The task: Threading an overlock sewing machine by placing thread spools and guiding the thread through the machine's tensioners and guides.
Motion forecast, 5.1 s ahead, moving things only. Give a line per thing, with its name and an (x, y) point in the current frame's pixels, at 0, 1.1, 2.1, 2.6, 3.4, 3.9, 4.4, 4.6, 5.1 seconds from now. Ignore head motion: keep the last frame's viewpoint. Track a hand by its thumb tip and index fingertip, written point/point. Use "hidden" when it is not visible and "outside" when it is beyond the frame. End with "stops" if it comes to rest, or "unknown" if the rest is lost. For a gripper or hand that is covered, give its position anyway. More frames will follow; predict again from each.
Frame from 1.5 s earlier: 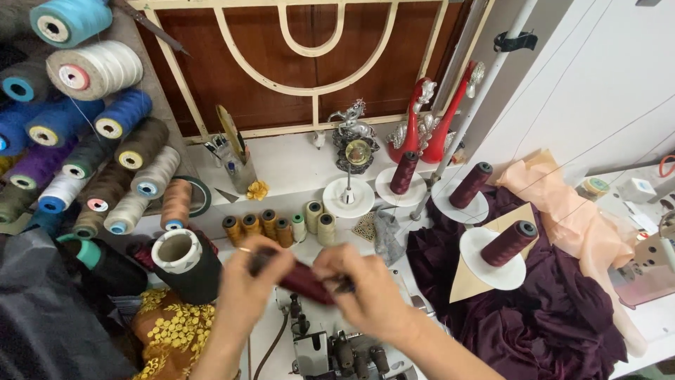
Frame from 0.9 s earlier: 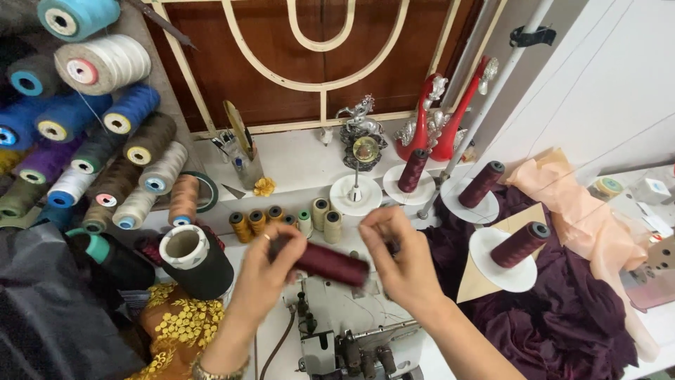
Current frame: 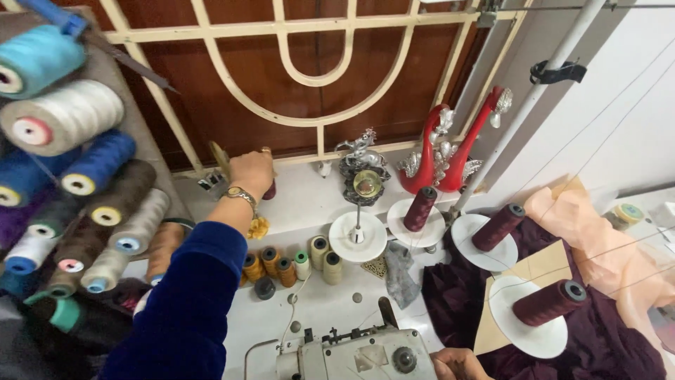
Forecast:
maroon thread spool: (420, 209) (420, 209) (423, 211) (419, 173) (257, 326) outside outside (232, 299) (288, 309)
dark metal thread snips: hidden outside outside outside (390, 359) (363, 314) (387, 319) (372, 357) (376, 364)
left hand: (268, 170)/(264, 152) (383, 177)/(379, 182) (441, 211)/(423, 191) (435, 172)/(409, 156) (255, 305)/(237, 300) (266, 344)/(269, 342) (275, 343)/(275, 350) (200, 311)/(226, 322) (266, 310)/(250, 313)
right hand: (426, 355)/(427, 365) (429, 360)/(427, 368) (464, 375)/outside (456, 377)/outside (365, 342)/(336, 324) (330, 311)/(320, 305) (356, 305)/(346, 300) (344, 332)/(334, 326) (344, 340)/(336, 333)

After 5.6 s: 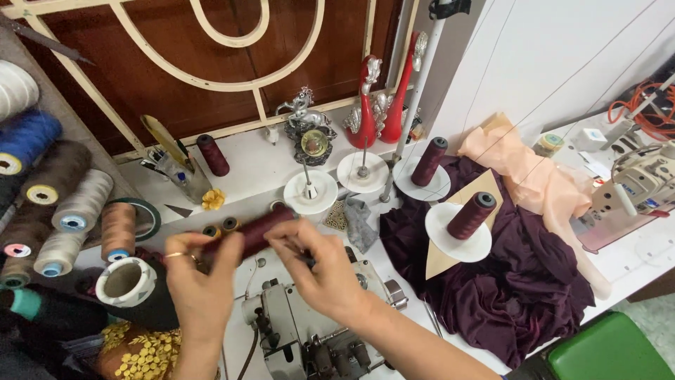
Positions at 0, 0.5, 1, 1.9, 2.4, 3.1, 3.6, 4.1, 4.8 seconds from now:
maroon thread spool: (249, 236) (247, 246) (262, 266) (264, 265) (279, 290) (236, 228) (258, 256) (284, 233) (282, 274)
dark metal thread snips: (306, 256) (306, 270) (319, 264) (316, 265) (327, 243) (310, 279) (316, 274) (334, 254) (357, 229)
left hand: (234, 239)/(213, 244) (222, 241)/(206, 246) (246, 251)/(230, 252) (246, 243)/(236, 248) (258, 254)/(252, 259) (200, 226)/(207, 242) (240, 238)/(231, 248) (267, 226)/(255, 236) (252, 230)/(266, 240)
right hand: (274, 246)/(269, 240) (285, 259)/(272, 250) (287, 246)/(281, 242) (286, 249)/(281, 244) (296, 233)/(293, 230) (287, 259)/(282, 257) (296, 258)/(289, 252) (308, 238)/(300, 245) (328, 221)/(327, 222)

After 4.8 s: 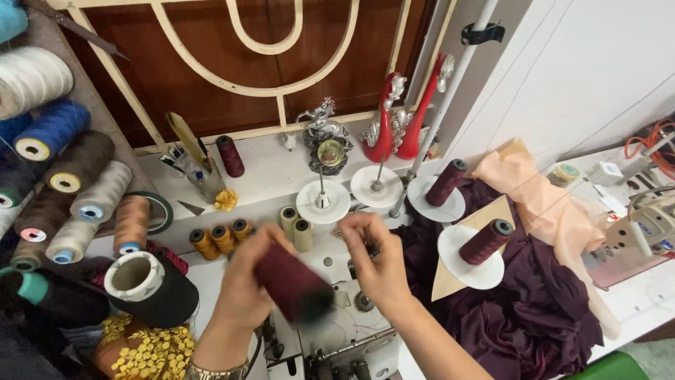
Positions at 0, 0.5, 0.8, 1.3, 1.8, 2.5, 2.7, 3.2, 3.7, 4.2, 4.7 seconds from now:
maroon thread spool: (290, 282) (300, 232) (262, 129) (261, 154) (252, 152) stops
maroon thread spool: (445, 183) (445, 183) (445, 183) (445, 183) (445, 183) (446, 180) (456, 162) (355, 165) (276, 221) (270, 274) (259, 190)
dark metal thread snips: (370, 244) (363, 224) (364, 238) (408, 255) (407, 256) (445, 280) (451, 282) (440, 276) (345, 272) (407, 234) (352, 292)
left hand: (265, 235)/(279, 246) (271, 207)/(275, 223) (265, 118)/(250, 108) (267, 139)/(263, 128) (295, 128)/(292, 122) (464, 184)/(452, 164) (477, 164)/(460, 147) (381, 154)/(347, 140) (268, 192)/(254, 201) (271, 230)/(270, 243) (235, 195)/(246, 205)
right hand: (343, 233)/(341, 233) (341, 215)/(341, 220) (342, 230)/(342, 238) (385, 244)/(381, 250) (387, 244)/(382, 248) (424, 262)/(418, 267) (430, 264)/(422, 269) (415, 256)/(410, 259) (327, 275)/(319, 256) (373, 232)/(374, 228) (323, 276)/(322, 271)

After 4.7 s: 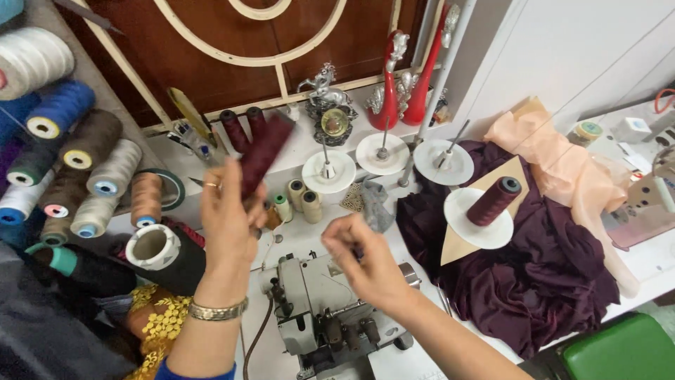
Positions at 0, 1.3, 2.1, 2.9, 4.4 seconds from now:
maroon thread spool: (262, 158) (292, 182) (292, 190) (266, 186) (304, 266)
dark metal thread snips: (356, 251) (356, 239) (354, 243) (359, 240) (376, 214)
left hand: (238, 162)/(249, 172) (263, 181)/(274, 190) (265, 183)/(275, 195) (241, 184)/(264, 196) (276, 217)/(284, 228)
right hand: (328, 237)/(327, 232) (334, 227)/(329, 220) (336, 236)/(329, 226) (335, 227)/(331, 225) (346, 205)/(344, 205)

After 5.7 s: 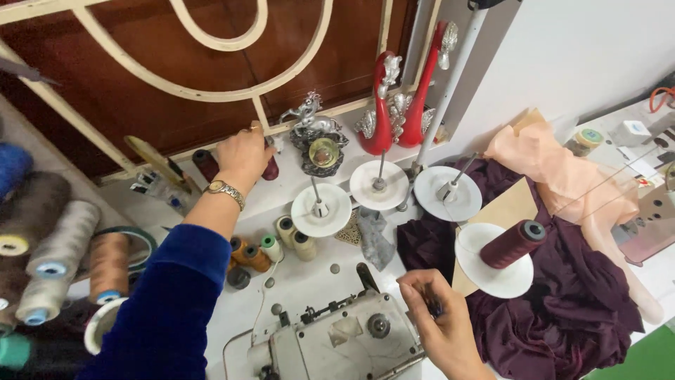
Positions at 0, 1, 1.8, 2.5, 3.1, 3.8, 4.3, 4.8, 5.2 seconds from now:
maroon thread spool: (513, 244) (523, 242) (546, 225) (346, 301) (315, 323) (347, 359) (311, 342) (292, 277) (291, 284)
dark metal thread snips: (432, 303) (485, 336) outside (432, 351) (427, 302) (415, 330) (421, 315) (385, 366) (378, 372)
left hand: (274, 148)/(255, 126) (543, 264)/(552, 252) (605, 255)/(569, 205) (365, 306)/(343, 299) (278, 334)/(321, 334) (326, 345)/(324, 341) (279, 319)/(311, 323) (264, 296)/(270, 307) (259, 298)/(267, 302)
right hand: (406, 288)/(403, 294) (456, 318)/(450, 316) (517, 354)/(504, 349) (411, 352)/(405, 315) (393, 295)/(391, 294) (377, 317)/(374, 313) (384, 305)/(379, 297) (354, 348)/(351, 344) (349, 354)/(347, 355)

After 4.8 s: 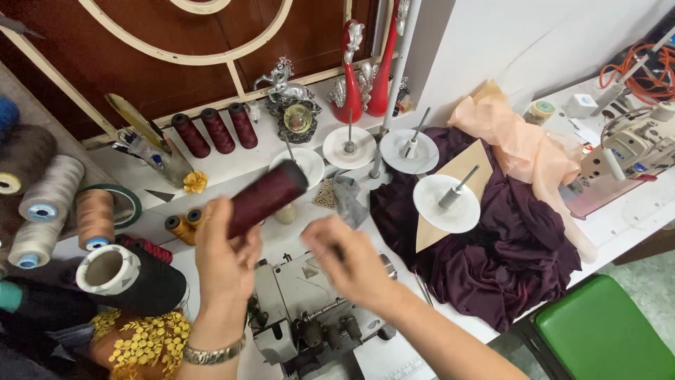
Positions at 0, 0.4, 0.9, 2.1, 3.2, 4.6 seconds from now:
maroon thread spool: (264, 198) (262, 207) (282, 234) (219, 144) stops
cream thread spool: (285, 212) (285, 212) (285, 212) (285, 212) (285, 212) (456, 145)
dark metal thread snips: (337, 252) (332, 256) (332, 265) (348, 250) (347, 249) (341, 257)
left hand: (238, 204)/(244, 215) (233, 209)/(241, 216) (264, 224)/(266, 230) (226, 136)/(197, 123) (277, 210)/(276, 197) (442, 147)/(429, 136)
right hand: (313, 241)/(310, 236) (308, 244)/(306, 244) (309, 249)/(305, 247) (348, 255)/(340, 244) (340, 249)/(339, 241) (342, 264)/(350, 260)

